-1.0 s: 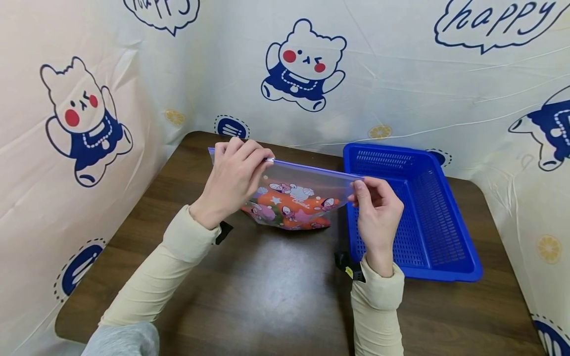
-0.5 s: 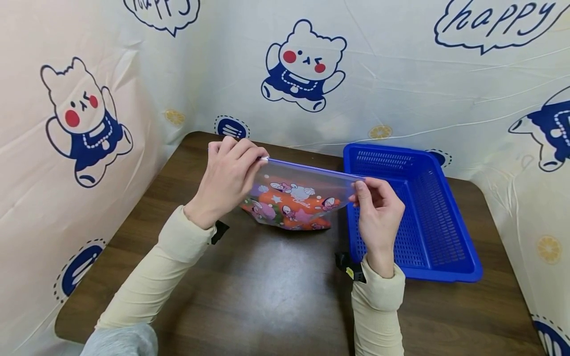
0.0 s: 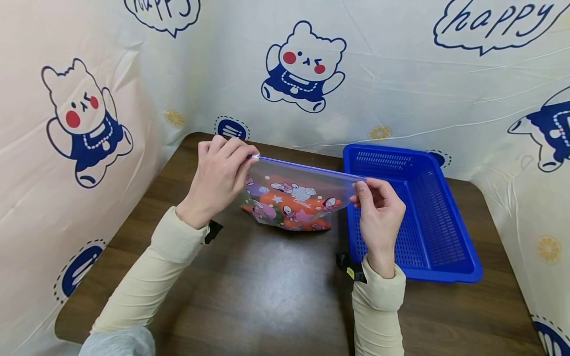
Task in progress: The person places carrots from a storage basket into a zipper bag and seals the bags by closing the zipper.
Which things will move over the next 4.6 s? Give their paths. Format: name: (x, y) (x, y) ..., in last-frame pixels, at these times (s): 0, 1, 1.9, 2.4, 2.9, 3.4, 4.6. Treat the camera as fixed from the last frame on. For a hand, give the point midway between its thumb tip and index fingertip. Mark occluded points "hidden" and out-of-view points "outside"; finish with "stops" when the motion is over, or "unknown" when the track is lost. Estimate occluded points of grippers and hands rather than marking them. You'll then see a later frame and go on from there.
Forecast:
clear cartoon-printed zipper bag of carrots: (292, 195) (293, 194) (292, 194) (285, 195) (282, 197) stops
left hand: (249, 158) (234, 153) (219, 150) (212, 152) (218, 174) (220, 189) (221, 207)
right hand: (351, 182) (353, 182) (353, 182) (348, 182) (327, 200) (321, 202) (300, 210)

